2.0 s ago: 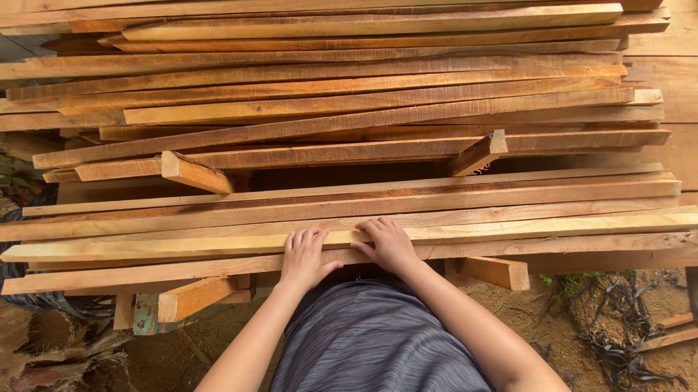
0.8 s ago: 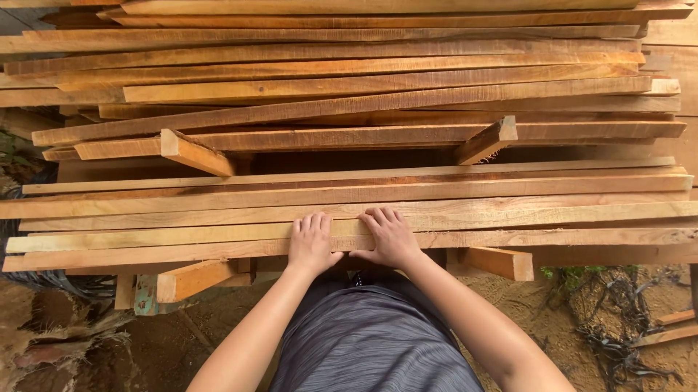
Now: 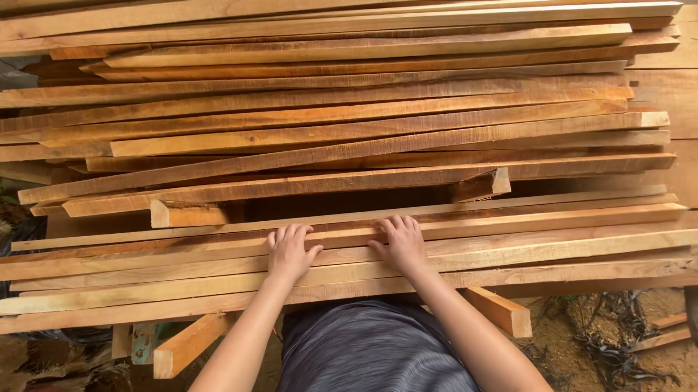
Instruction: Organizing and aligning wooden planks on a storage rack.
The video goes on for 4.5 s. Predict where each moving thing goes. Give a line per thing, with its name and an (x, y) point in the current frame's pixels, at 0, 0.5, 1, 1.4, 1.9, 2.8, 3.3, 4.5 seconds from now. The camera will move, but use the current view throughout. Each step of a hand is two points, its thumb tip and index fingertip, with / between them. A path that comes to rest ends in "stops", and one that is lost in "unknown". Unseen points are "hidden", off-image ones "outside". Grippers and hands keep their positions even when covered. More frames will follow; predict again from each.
long tan wooden plank: (349, 236) (347, 283) stops
orange-brown wooden plank: (349, 217) (349, 217) (351, 217) (348, 222) (346, 230) (345, 235) (349, 229) (348, 238)
left hand: (318, 250)/(311, 231) (320, 284)/(315, 287) (327, 234)/(315, 216) (324, 233)/(314, 225) (319, 247)/(315, 231) (323, 246)/(315, 235) (321, 244)/(316, 231) (322, 260)/(320, 249)
right hand: (372, 246)/(378, 224) (381, 289)/(386, 276) (368, 230)/(378, 208) (367, 240)/(378, 214) (372, 245)/(377, 225) (370, 245)/(376, 229) (370, 241)/(375, 223) (376, 258)/(378, 245)

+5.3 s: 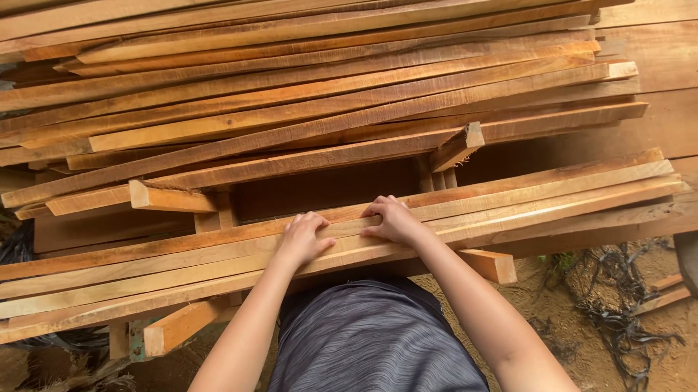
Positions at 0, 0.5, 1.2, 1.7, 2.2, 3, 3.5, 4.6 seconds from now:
light wood-grained plank: (349, 229) (344, 224) (343, 232) (340, 231) (335, 230) (329, 233) stops
orange-brown wooden plank: (344, 213) (344, 213) (344, 213) (344, 213) (344, 213) (318, 217) (325, 219) (325, 219)
left hand: (332, 242)/(327, 228) (331, 244)/(324, 225) (332, 251)/(330, 232) (331, 253)/(327, 227) (330, 247)/(318, 224) (334, 274)/(330, 256) (328, 275)/(327, 259) (324, 252)/(308, 214)
right hand: (362, 236)/(365, 218) (368, 229)/(369, 216) (358, 240)/(363, 226) (350, 238)/(351, 223) (347, 231)/(350, 220) (316, 220)/(343, 211) (344, 234)/(346, 222) (335, 243)/(342, 233)

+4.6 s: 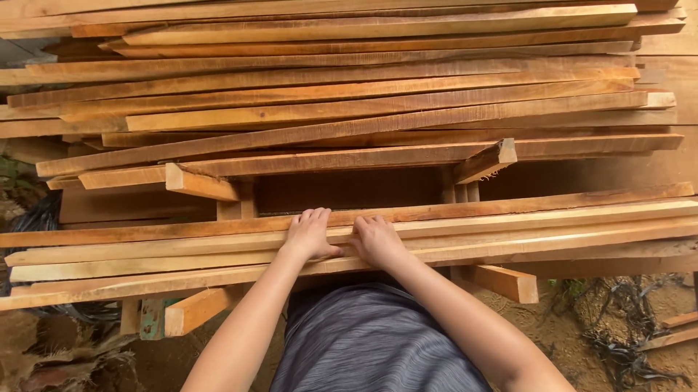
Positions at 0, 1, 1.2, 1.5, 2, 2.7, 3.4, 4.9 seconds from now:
long tan wooden plank: (349, 264) (349, 264) (350, 265) (349, 254) (346, 213) (347, 214) (348, 216) (342, 210)
left hand: (341, 252)/(327, 211) (340, 253)/(326, 211) (335, 271)/(322, 233) (313, 269)/(315, 258) (318, 214)/(316, 210) (326, 226)/(313, 211) (329, 229)/(313, 215) (329, 236)/(321, 211)
right hand: (352, 244)/(360, 234) (353, 239)/(354, 224) (365, 272)/(367, 242) (382, 263)/(380, 250) (369, 213)/(370, 202) (364, 218)/(371, 207) (363, 220)/(375, 211) (353, 220)/(358, 198)

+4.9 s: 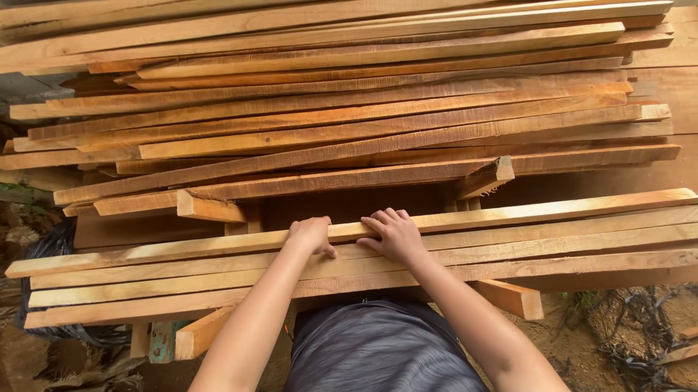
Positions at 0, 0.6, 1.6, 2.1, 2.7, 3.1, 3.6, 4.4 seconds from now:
long tan wooden plank: (349, 231) (352, 237) (346, 237) (348, 236) (374, 235) (355, 236) (357, 232) (346, 238)
pinkish plank with rough end: (360, 282) (360, 282) (360, 282) (360, 282) (377, 281) (363, 278) (361, 275) (357, 285)
left hand: (336, 257)/(328, 232) (332, 258)/(329, 233) (364, 292)/(337, 236) (364, 288)/(336, 232) (428, 234)/(404, 227) (446, 237)/(417, 229) (435, 249)/(415, 231) (313, 280)/(316, 278)
right hand: (360, 242)/(364, 220) (363, 242)/(366, 228) (341, 237)/(373, 238) (348, 229)/(370, 226) (463, 286)/(441, 292) (469, 255)/(450, 263) (462, 259)/(445, 262) (339, 241)/(358, 225)

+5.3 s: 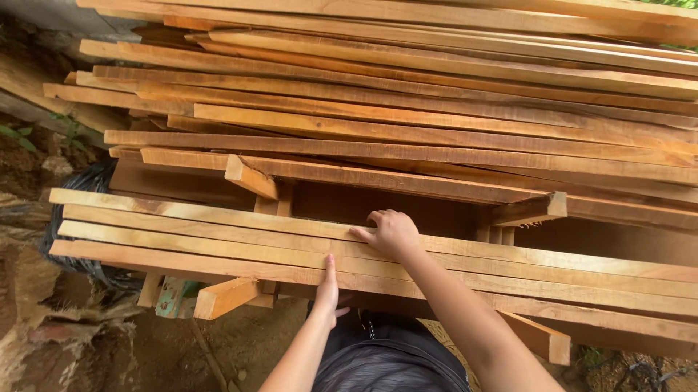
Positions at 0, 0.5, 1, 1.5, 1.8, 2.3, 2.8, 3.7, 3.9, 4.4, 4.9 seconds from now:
long tan wooden plank: (349, 232) (369, 230) stops
pinkish plank with rough end: (354, 282) (373, 279) stops
left hand: (327, 256)/(332, 262) (381, 286)/(369, 254) (384, 277)/(360, 241) (385, 280)/(363, 243) (390, 278)/(368, 243) (497, 290)/(472, 248) (499, 286)/(471, 242) (494, 284)/(463, 239) (496, 286)/(464, 240) (504, 261)/(460, 243) (676, 329)/(643, 273)
right hand: (352, 230)/(375, 222) (375, 283)/(402, 248) (382, 278)/(405, 247) (381, 280)/(408, 252) (391, 287)/(404, 251) (542, 285)/(557, 255) (547, 309)/(570, 268) (542, 304)/(567, 266) (548, 305)/(572, 267) (644, 312)/(647, 284) outside

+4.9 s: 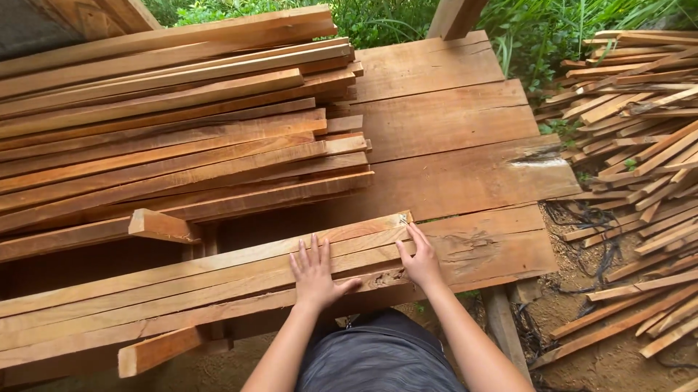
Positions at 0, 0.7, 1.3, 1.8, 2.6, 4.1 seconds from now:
left hand: (361, 283)/(327, 240) (354, 275)/(327, 244) (352, 278)/(329, 245) (350, 295)/(348, 276) (338, 300)/(321, 252) (332, 300)/(321, 251)
right hand: (396, 243)/(406, 227) (392, 234)/(401, 222) (381, 234)/(403, 219) (371, 228)/(397, 217) (359, 233)/(389, 223) (401, 244)/(417, 226)

